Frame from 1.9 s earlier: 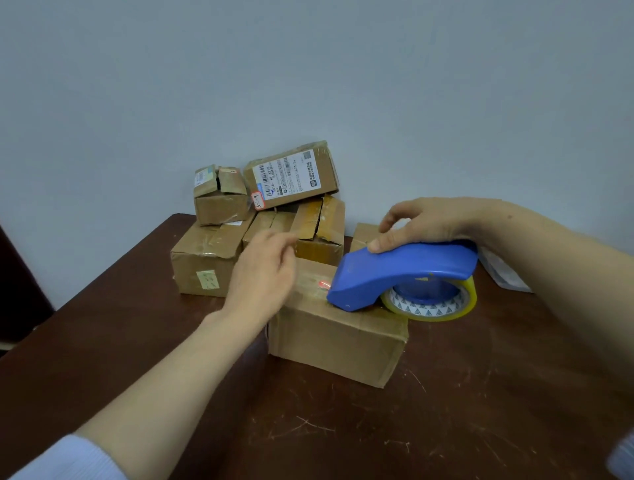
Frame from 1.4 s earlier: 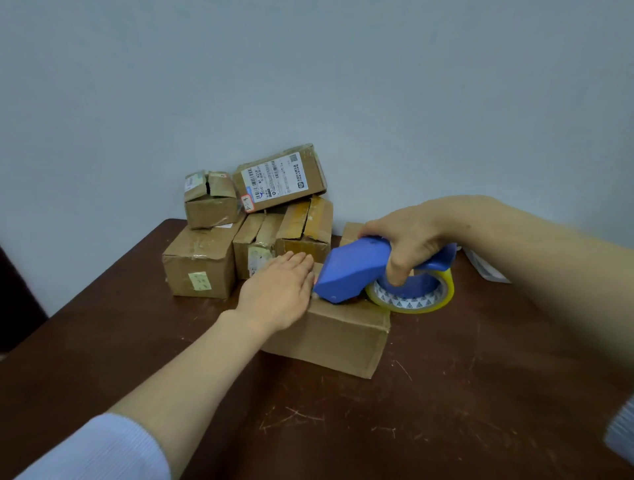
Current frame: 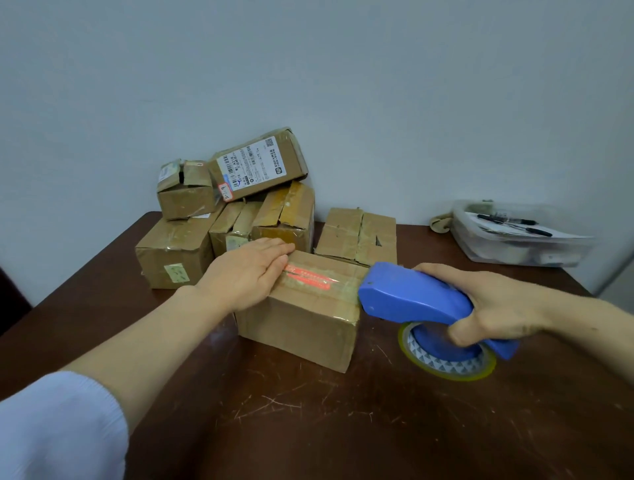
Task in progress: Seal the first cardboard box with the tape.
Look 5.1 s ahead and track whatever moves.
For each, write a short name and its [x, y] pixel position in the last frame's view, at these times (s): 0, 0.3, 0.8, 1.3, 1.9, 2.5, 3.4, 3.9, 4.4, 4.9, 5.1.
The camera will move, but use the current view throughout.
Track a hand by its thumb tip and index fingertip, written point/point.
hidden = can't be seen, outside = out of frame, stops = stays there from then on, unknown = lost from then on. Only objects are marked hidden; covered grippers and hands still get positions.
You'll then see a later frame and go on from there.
cardboard box with red sticker: [300, 307] [299, 304] [302, 304] [302, 302] [304, 312] [306, 323] [307, 322] [304, 324] [306, 323] [305, 328] [305, 328]
blue tape dispenser with tape roll: [434, 315] [427, 315] [467, 339] [444, 298] [468, 322] [468, 333] [468, 333] [468, 333] [468, 333] [468, 333] [454, 336]
left hand: [289, 255]/[295, 243] [350, 278]/[327, 241] [363, 275]/[327, 248] [364, 274]/[347, 249] [374, 277]/[332, 259] [314, 283]/[255, 256] [276, 277]/[294, 254] [288, 322]/[279, 262] [249, 286]/[225, 258] [279, 268]/[235, 236] [323, 349]/[326, 253]
right hand: [449, 337]/[403, 270] [435, 336]/[402, 263] [491, 375]/[435, 282] [433, 322]/[412, 295] [428, 362]/[461, 271] [305, 272]/[350, 261] [344, 272]/[336, 249] [337, 283]/[338, 254] [359, 271]/[345, 285] [397, 253]/[392, 268] [414, 325]/[452, 302]

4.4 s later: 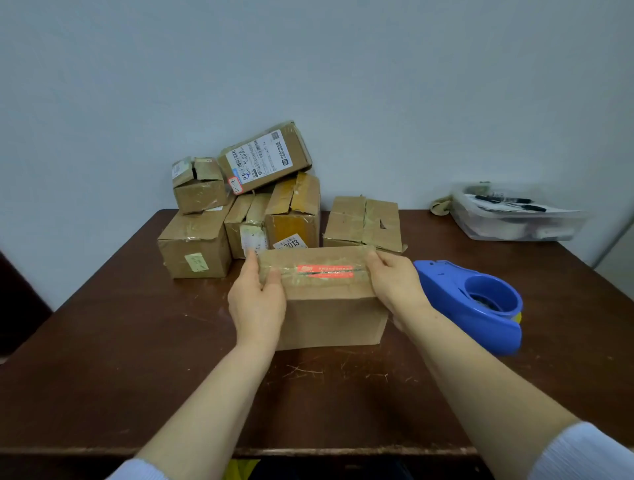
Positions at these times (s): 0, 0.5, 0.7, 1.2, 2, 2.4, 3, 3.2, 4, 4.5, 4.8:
cardboard box with red sticker: [323, 297] [322, 302] [322, 302] [317, 318] stops
blue tape dispenser with tape roll: [470, 303] [470, 303] [458, 305] [468, 293] [454, 273] [485, 271] [461, 275] [461, 279] [449, 318] [436, 318] [432, 319]
left hand: [269, 266]/[245, 243] [297, 248]/[253, 222] [341, 318]/[338, 234] [363, 329]/[326, 244] [487, 325]/[448, 224] [447, 209]/[485, 204] [413, 201]/[417, 209] [384, 211]/[396, 213] [356, 223]/[354, 224] [352, 233]/[353, 234] [352, 241]/[351, 241]
right hand: [368, 248]/[356, 263] [403, 229]/[399, 245] [421, 295]/[455, 274] [447, 297]/[490, 305] [494, 315]/[429, 273] [552, 347]/[480, 274] [505, 342]/[452, 276] [478, 301]/[456, 292] [446, 294]/[438, 321] [427, 287]/[426, 317] [426, 290]/[418, 315]

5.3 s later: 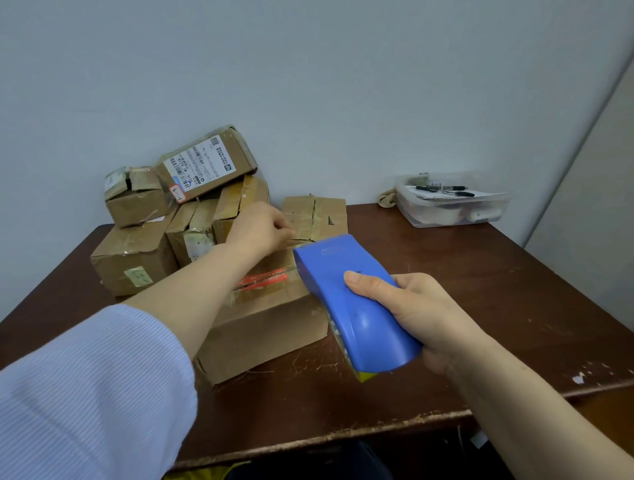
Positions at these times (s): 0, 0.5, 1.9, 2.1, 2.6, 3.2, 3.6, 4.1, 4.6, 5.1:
cardboard box with red sticker: [260, 313] [255, 318] [244, 312] [244, 313] [243, 313] [239, 307] [240, 305] [240, 309] [258, 351] [261, 353]
blue tape dispenser with tape roll: [356, 305] [353, 303] [367, 324] [365, 322] [348, 316] [393, 285] [400, 287] stops
left hand: [296, 231]/[291, 227] [298, 309]/[316, 254] [296, 290]/[284, 234] [296, 290]/[284, 233] [310, 275]/[283, 230] [309, 286]/[279, 227] [318, 281]/[273, 227] [301, 296]/[262, 217] [274, 292]/[270, 247] [270, 287]/[263, 255]
right hand: [343, 279]/[345, 302] [344, 274]/[346, 301] [343, 295]/[362, 270] [342, 346]/[367, 282] [325, 325]/[336, 318] [366, 319]/[395, 243] [344, 282]/[342, 246] [269, 247]/[262, 224] [266, 262]/[265, 247] [278, 280]/[284, 253]

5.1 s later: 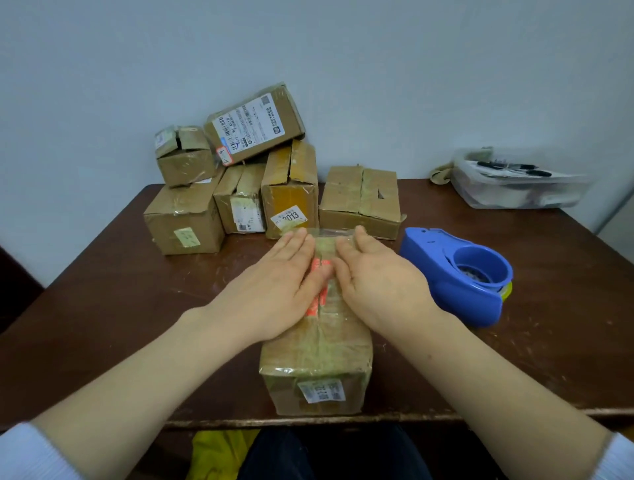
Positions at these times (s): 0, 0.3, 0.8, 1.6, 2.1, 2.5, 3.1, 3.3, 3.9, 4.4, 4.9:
cardboard box with red sticker: [317, 327] [319, 325] [320, 326] [317, 325] [320, 326] [319, 327] [324, 311] [319, 315] [282, 288] [291, 290] [295, 292]
blue tape dispenser with tape roll: [457, 274] [457, 274] [457, 274] [457, 274] [457, 274] [457, 274] [457, 274] [457, 274] [457, 274] [453, 273] [459, 253]
left hand: [328, 259]/[318, 224] [314, 248]/[312, 243] [301, 233]/[309, 224] [307, 228]/[313, 230] [292, 231]/[303, 248] [308, 231]/[319, 232] [254, 228]/[265, 235] [293, 233]/[296, 217] [335, 278]/[321, 223] [362, 255]/[343, 210] [374, 182]/[398, 184]
right hand: [335, 253]/[340, 224] [321, 242]/[314, 234] [330, 231]/[322, 232] [317, 227]/[316, 240] [326, 233]/[318, 243] [310, 237]/[312, 243] [334, 231]/[353, 224] [303, 357]/[338, 251] [375, 260]/[361, 223] [424, 278]/[461, 283] [464, 315]/[459, 272]

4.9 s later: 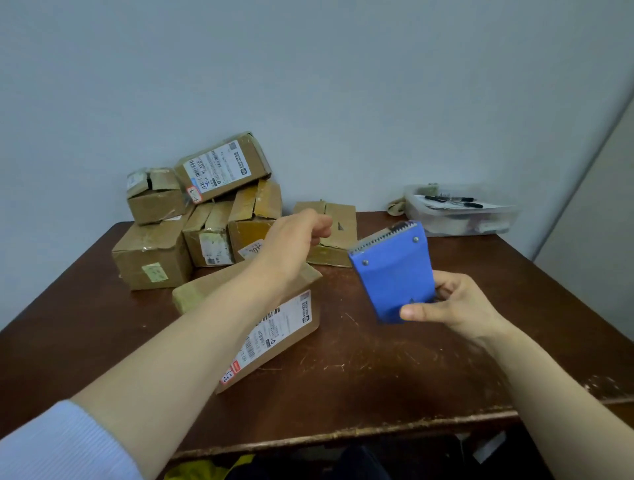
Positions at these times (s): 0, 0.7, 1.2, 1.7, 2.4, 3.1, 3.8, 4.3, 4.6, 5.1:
cardboard box with red sticker: [250, 318] [250, 318] [250, 318] [250, 318] [250, 318] [250, 318] [258, 308] [260, 307] [259, 308] [264, 314]
blue tape dispenser with tape roll: [394, 275] [380, 277] [370, 273] [345, 253] [369, 290] [364, 298] [362, 302] [358, 299] [366, 309] [377, 332]
left hand: [319, 218]/[340, 219] [343, 226]/[371, 239] [330, 229]/[337, 223] [290, 211]/[279, 195] [281, 233]/[267, 219] [281, 240]/[262, 225] [283, 241]/[257, 235] [303, 267]/[295, 257] [304, 301]/[287, 237] [307, 301]/[288, 239]
right hand: [396, 327]/[393, 291] [391, 324]/[381, 295] [391, 311]/[370, 284] [345, 236]/[344, 256] [366, 266]/[366, 291] [357, 276]/[361, 300] [362, 283]/[358, 304] [354, 276]/[354, 297] [365, 289]/[366, 311] [377, 310]/[386, 270]

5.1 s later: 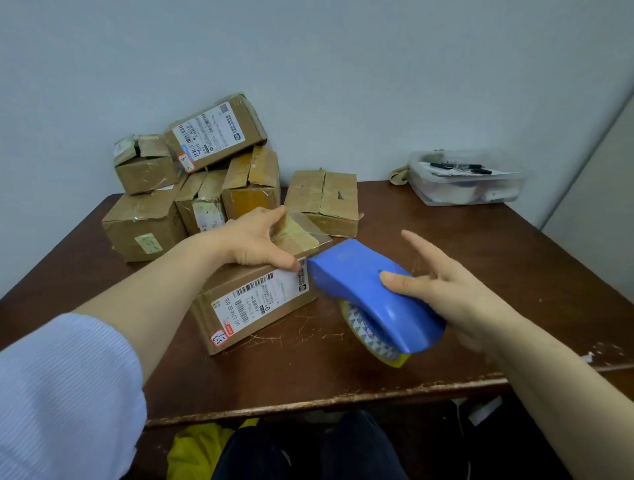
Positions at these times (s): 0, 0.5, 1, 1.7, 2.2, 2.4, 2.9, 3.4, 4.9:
cardboard box with red sticker: [256, 280] [245, 282] [242, 280] [248, 291] [248, 288] [243, 285] [243, 287] [242, 289] [248, 303]
blue tape dispenser with tape roll: [376, 300] [379, 270] [390, 272] [411, 259] stops
left hand: [303, 270]/[284, 207] [321, 243]/[286, 204] [322, 256]/[287, 202] [283, 210]/[259, 184] [279, 222]/[264, 235] [257, 210]/[254, 231] [262, 215]/[258, 231] [255, 218]/[253, 238] [274, 220]/[287, 224]
right hand: [377, 277]/[387, 237] [344, 271]/[357, 246] [357, 272]/[366, 251] [335, 253]/[349, 221] [288, 261]/[323, 241] [277, 217]/[278, 197] [301, 269]/[294, 260] [303, 249]/[295, 236] [302, 222]/[303, 251]

